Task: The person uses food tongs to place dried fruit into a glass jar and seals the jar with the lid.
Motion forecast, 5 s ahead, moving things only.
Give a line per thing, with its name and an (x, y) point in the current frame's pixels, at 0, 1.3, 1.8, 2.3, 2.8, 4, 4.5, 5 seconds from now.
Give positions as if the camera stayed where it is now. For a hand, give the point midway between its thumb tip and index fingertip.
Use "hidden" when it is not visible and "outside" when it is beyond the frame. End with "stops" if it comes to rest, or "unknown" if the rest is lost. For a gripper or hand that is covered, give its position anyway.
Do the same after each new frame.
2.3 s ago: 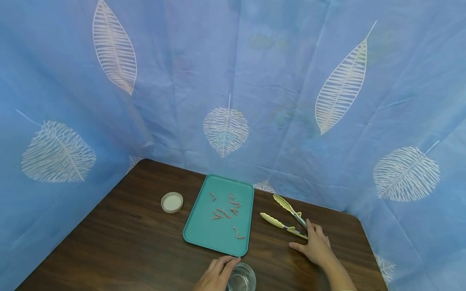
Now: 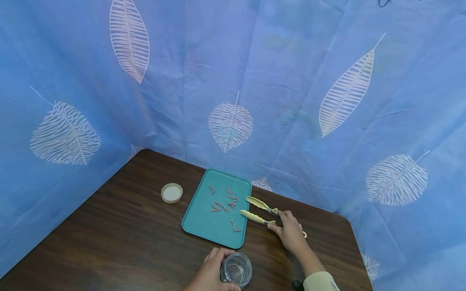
yellow-tipped metal food tongs: (269, 216) (261, 211) (264, 215) (265, 220) (269, 231) (276, 264) (277, 276) (279, 282)
small folded dried fruit strip: (232, 205) (232, 203) (235, 202) (236, 204) (239, 213) (237, 242) (239, 256) (240, 262)
right hand: (278, 218) (266, 213) (270, 216) (273, 224) (278, 234) (284, 270) (287, 283) (289, 289)

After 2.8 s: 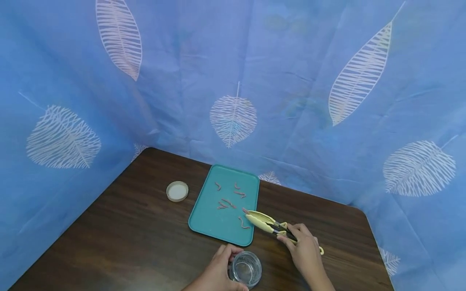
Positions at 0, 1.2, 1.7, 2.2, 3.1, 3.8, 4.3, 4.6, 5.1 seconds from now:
yellow-tipped metal food tongs: (277, 229) (285, 264) (286, 277) (288, 285) (295, 273) (293, 255) (283, 242) (276, 236) (275, 236)
small folded dried fruit strip: (245, 211) (245, 241) (247, 256) (248, 261) (247, 274) stops
right hand: (288, 231) (295, 269) (299, 283) (300, 289) (307, 279) (303, 261) (292, 246) (285, 241) (281, 239)

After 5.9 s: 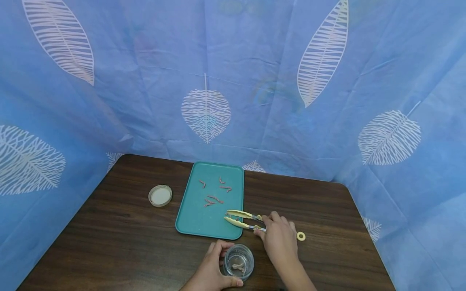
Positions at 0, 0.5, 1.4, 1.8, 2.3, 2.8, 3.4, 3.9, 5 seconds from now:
yellow-tipped metal food tongs: (258, 223) (258, 224) (262, 227) (263, 229) (266, 235) (269, 243) (272, 258) (272, 268) (273, 259)
wavy dried fruit strip: (230, 216) (231, 217) (234, 217) (234, 219) (236, 223) (236, 230) (237, 244) (238, 255) (235, 261)
right hand: (264, 226) (264, 226) (267, 228) (269, 232) (272, 238) (276, 247) (281, 263) (282, 274) (284, 266)

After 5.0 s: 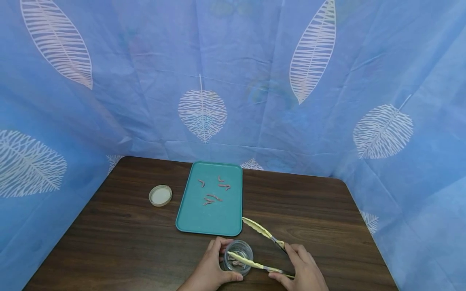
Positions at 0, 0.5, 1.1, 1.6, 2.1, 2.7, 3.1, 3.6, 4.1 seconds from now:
yellow-tipped metal food tongs: (271, 254) (270, 243) (265, 237) (260, 227) (252, 210) (249, 204) (248, 201) stops
right hand: (282, 260) (279, 246) (273, 236) (266, 225) (260, 211) (257, 205) (253, 202) stops

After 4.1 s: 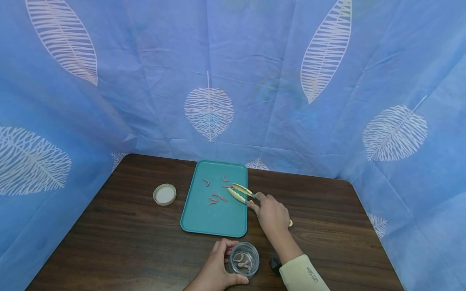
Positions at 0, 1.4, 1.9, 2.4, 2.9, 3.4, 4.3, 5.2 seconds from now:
yellow-tipped metal food tongs: (254, 200) (267, 221) (271, 230) (277, 244) (281, 257) (284, 271) (286, 273) (289, 250)
long bent dried fruit strip: (229, 187) (235, 201) (242, 209) (243, 219) (245, 232) (246, 244) (247, 256) (247, 256)
right hand: (257, 200) (273, 222) (280, 232) (286, 246) (292, 262) (293, 277) (296, 276) (297, 254)

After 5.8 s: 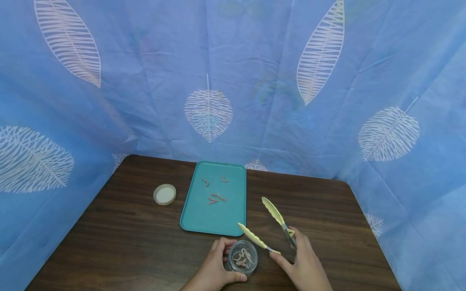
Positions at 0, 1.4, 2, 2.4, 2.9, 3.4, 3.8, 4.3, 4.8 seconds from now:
yellow-tipped metal food tongs: (278, 239) (252, 214) (249, 211) (248, 210) (248, 211) (250, 212) (252, 212) (257, 216) (262, 224)
straight dried fruit strip: (220, 197) (220, 197) (220, 197) (219, 197) (219, 198) (220, 197) (222, 198) (225, 200) (230, 204)
right hand: (285, 239) (259, 214) (255, 211) (252, 211) (253, 211) (255, 212) (258, 213) (261, 218) (269, 226)

